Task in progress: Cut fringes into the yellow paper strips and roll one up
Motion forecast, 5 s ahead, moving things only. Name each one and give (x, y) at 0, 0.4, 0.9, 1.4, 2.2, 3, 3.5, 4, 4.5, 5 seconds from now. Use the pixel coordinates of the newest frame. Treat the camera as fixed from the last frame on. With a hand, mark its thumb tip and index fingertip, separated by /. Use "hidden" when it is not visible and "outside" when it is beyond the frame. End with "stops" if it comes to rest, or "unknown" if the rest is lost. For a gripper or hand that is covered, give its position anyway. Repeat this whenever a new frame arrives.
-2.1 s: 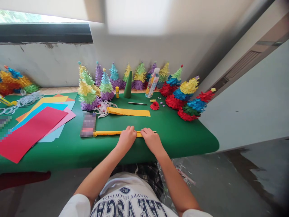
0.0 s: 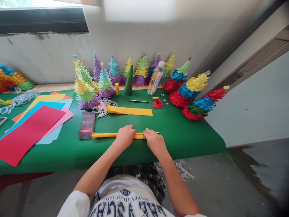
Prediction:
left hand: (133, 133)/(133, 136) (133, 133)/(133, 136) (132, 133)/(133, 136) (134, 133)/(133, 135) (130, 133)/(134, 136) (134, 135)/(134, 137) (133, 136)/(133, 137) (133, 138)/(134, 138) (134, 137)/(135, 135) (134, 140)/(136, 134)
right hand: (146, 134)/(144, 134) (147, 134)/(143, 134) (146, 133)/(142, 132) (145, 132)/(143, 133) (144, 132)/(142, 132) (144, 132)/(142, 133) (146, 136)/(141, 132) (147, 139)/(141, 133) stops

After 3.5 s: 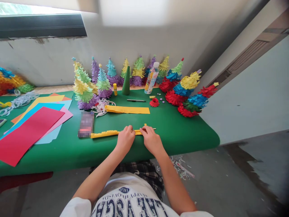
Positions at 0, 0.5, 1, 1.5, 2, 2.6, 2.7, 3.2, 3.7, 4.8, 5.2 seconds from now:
yellow fringed paper strip: (116, 133) (117, 133) (117, 134) (117, 135) (118, 136) (118, 137) (118, 138) (118, 139) (118, 140) (118, 143) (118, 144)
thin wooden stick: (154, 128) (153, 130) (154, 131) (154, 132) (155, 132) (155, 133) (155, 133) (156, 135) (156, 135) stops
left hand: (132, 134)/(132, 135) (131, 135)/(132, 135) (133, 134)/(133, 132) (133, 138)/(134, 132) (133, 141)/(135, 134) (133, 141)/(136, 134) (133, 142)/(137, 134) (134, 144)/(137, 137) (135, 144)/(137, 137) (135, 143)/(137, 142) (135, 143)/(138, 139)
right hand: (144, 133)/(139, 130) (145, 136)/(139, 131) (145, 136)/(141, 131) (145, 137)/(142, 132) (145, 138)/(142, 133) (146, 141)/(142, 133) (146, 141)/(141, 134) (146, 141)/(142, 135) (146, 142)/(142, 136) (147, 143)/(143, 139) (148, 143)/(143, 138)

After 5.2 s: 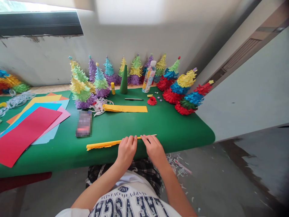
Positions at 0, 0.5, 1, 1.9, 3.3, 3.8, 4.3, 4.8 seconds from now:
yellow fringed paper strip: (116, 143) (116, 143) (116, 142) (117, 128) (117, 134) (117, 137) (116, 138) (117, 142)
thin wooden stick: (154, 135) (155, 136) (156, 136) (152, 127) (153, 130) (153, 131) (153, 133) (154, 135)
left hand: (133, 141)/(136, 137) (133, 142)/(135, 140) (133, 142)/(134, 142) (133, 131)/(134, 128) (134, 138)/(135, 133) (135, 138)/(136, 133) (135, 141)/(137, 139) (136, 141)/(138, 139)
right hand: (146, 141)/(141, 136) (145, 140)/(141, 137) (146, 138)/(142, 138) (143, 130)/(138, 127) (143, 137)/(139, 132) (143, 138)/(139, 132) (143, 139)/(139, 135) (144, 140)/(140, 136)

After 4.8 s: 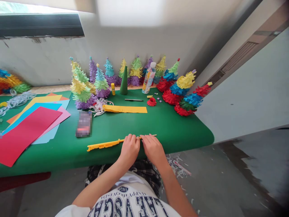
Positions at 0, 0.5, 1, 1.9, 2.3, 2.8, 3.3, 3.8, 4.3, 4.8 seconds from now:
yellow fringed paper strip: (116, 142) (116, 137) (112, 134) (125, 134) (126, 133) (130, 130) (135, 132) (135, 134) (126, 135) (130, 136)
thin wooden stick: (154, 135) (149, 135) (168, 129) (169, 118) stops
left hand: (136, 142)/(138, 139) (131, 138)/(136, 134) (126, 133)/(130, 127) (120, 136)/(126, 131) (121, 136)/(126, 130) (116, 139)/(117, 145) (121, 155)/(123, 155) (125, 161)/(126, 165) (118, 145)/(128, 140) (118, 125)/(121, 115)
right hand: (144, 140)/(140, 136) (154, 135)/(151, 135) (181, 136)/(179, 136) (131, 131)/(127, 131) (130, 129)/(128, 130) (140, 123)/(133, 123) (144, 121)/(140, 125) (145, 122)/(140, 125) (135, 132)/(136, 135) (132, 146)/(132, 138)

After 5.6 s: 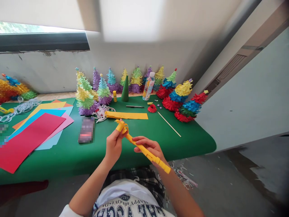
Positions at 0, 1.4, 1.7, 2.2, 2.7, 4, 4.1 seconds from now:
yellow fringed paper strip: (139, 146) (140, 142) (140, 143) (141, 145) (142, 152) (127, 131) (127, 131)
left hand: (123, 131)/(126, 125) (135, 145)/(133, 154) (133, 147)/(129, 156) (133, 150)/(128, 159) (138, 161)/(133, 173) (122, 133)/(123, 123) (122, 133)/(123, 123)
right hand: (143, 147)/(137, 144) (153, 137)/(155, 122) (160, 129)/(158, 126) (159, 134)/(160, 134) (150, 134)/(151, 133) (135, 138)/(137, 140) (135, 138)/(137, 140)

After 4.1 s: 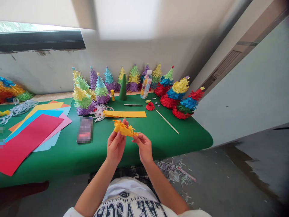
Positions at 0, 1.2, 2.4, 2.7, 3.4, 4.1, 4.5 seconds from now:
yellow fringed paper strip: (125, 130) (125, 129) (129, 139) (133, 146) (131, 143) (146, 147) (153, 147)
left hand: (120, 131)/(121, 122) (131, 137)/(129, 126) (124, 139)/(129, 133) (130, 143)/(134, 143) (127, 136)/(130, 139) (123, 137)/(125, 141) (128, 143)/(132, 148)
right hand: (133, 136)/(135, 138) (135, 142)/(132, 137) (130, 145)/(131, 136) (140, 140)/(135, 138) (145, 140)/(140, 141) (161, 144)/(161, 143) (167, 142)/(177, 137)

